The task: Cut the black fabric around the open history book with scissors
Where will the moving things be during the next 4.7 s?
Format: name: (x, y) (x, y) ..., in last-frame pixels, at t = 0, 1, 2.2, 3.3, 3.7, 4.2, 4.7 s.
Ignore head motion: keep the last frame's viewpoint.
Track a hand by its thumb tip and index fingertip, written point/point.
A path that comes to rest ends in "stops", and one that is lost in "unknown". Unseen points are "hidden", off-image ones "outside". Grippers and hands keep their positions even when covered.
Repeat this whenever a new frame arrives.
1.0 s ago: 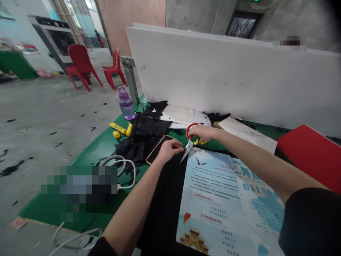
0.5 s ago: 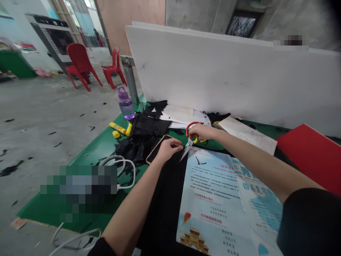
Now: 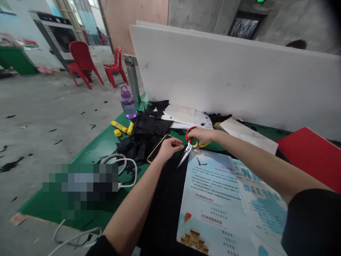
red and yellow scissors: (189, 147) (189, 151) (185, 158) (182, 167) (181, 168) (180, 174) (179, 186)
large black fabric sheet: (166, 208) (166, 211) (165, 215) (165, 222) (164, 224) (165, 231) (169, 250)
left hand: (185, 148)/(183, 144) (184, 147)/(182, 144) (184, 145)/(181, 143) (183, 145)/(179, 142) (182, 144)/(178, 142) (180, 142)/(177, 141) (179, 141)/(175, 140)
right hand: (197, 146)/(189, 142) (198, 149)/(189, 145) (193, 157)/(186, 153) (190, 165)/(183, 161) (190, 167)/(182, 162) (187, 171)/(181, 169) (188, 183)/(179, 176)

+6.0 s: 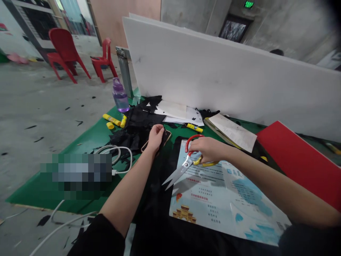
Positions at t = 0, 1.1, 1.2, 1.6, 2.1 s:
red and yellow scissors: (188, 161) (264, 244) (267, 254) outside outside
large black fabric sheet: (189, 238) outside outside outside outside
left hand: (165, 129)/(163, 127) (174, 191)/(174, 185) (164, 226)/(165, 214) (144, 241)/(141, 216) (144, 239)/(146, 224)
right hand: (198, 162)/(191, 156) (255, 242)/(247, 233) (258, 253)/(250, 241) outside outside/(227, 247)

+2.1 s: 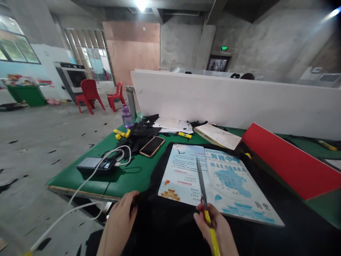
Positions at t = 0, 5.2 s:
red and yellow scissors: (206, 212) (120, 193)
large black fabric sheet: (188, 223) (211, 225)
left hand: (136, 203)/(138, 194) (124, 203)/(125, 193)
right hand: (194, 214)/(199, 209) (159, 205)/(153, 196)

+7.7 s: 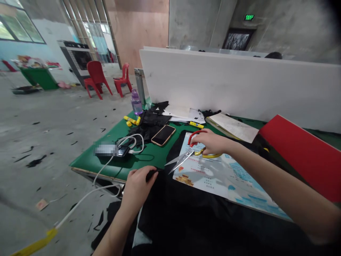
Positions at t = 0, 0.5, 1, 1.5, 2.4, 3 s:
red and yellow scissors: (191, 151) (177, 152) (173, 153) (173, 155) (171, 165) (181, 164)
large black fabric sheet: (205, 217) (199, 208) (195, 206) (195, 204) (199, 212) (203, 215)
left hand: (156, 173)/(156, 170) (160, 167)/(159, 168) (160, 163)/(160, 165) (155, 164)/(155, 165) (153, 167)/(153, 167) (147, 174)/(147, 174)
right hand: (204, 152)/(192, 148) (189, 148)/(179, 148) (183, 148)/(174, 149) (182, 150)/(175, 150) (183, 160)/(180, 157) (192, 168)/(187, 156)

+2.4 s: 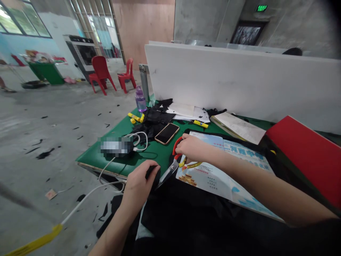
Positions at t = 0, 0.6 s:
red and yellow scissors: (175, 164) (185, 164)
left hand: (157, 167)/(157, 167) (151, 173)/(151, 173)
right hand: (187, 160)/(184, 157) (196, 169)/(191, 156)

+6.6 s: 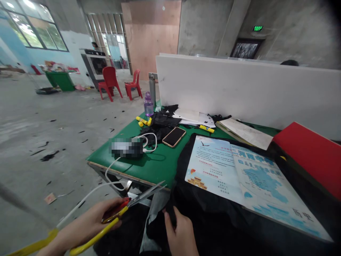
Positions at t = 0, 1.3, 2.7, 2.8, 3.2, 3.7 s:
red and yellow scissors: (124, 208) (130, 198) (140, 190) (141, 189) (139, 193) (137, 198)
large black fabric sheet: (220, 220) (229, 223) (235, 223) (236, 223) (237, 224) (247, 228)
left hand: (122, 219)/(128, 201) (129, 208)/(135, 203) unknown
right hand: (166, 212)/(164, 213) (168, 210)/(172, 199) (167, 217)/(160, 210) (167, 217)/(161, 210) (171, 219)/(165, 209) (191, 210)/(198, 187)

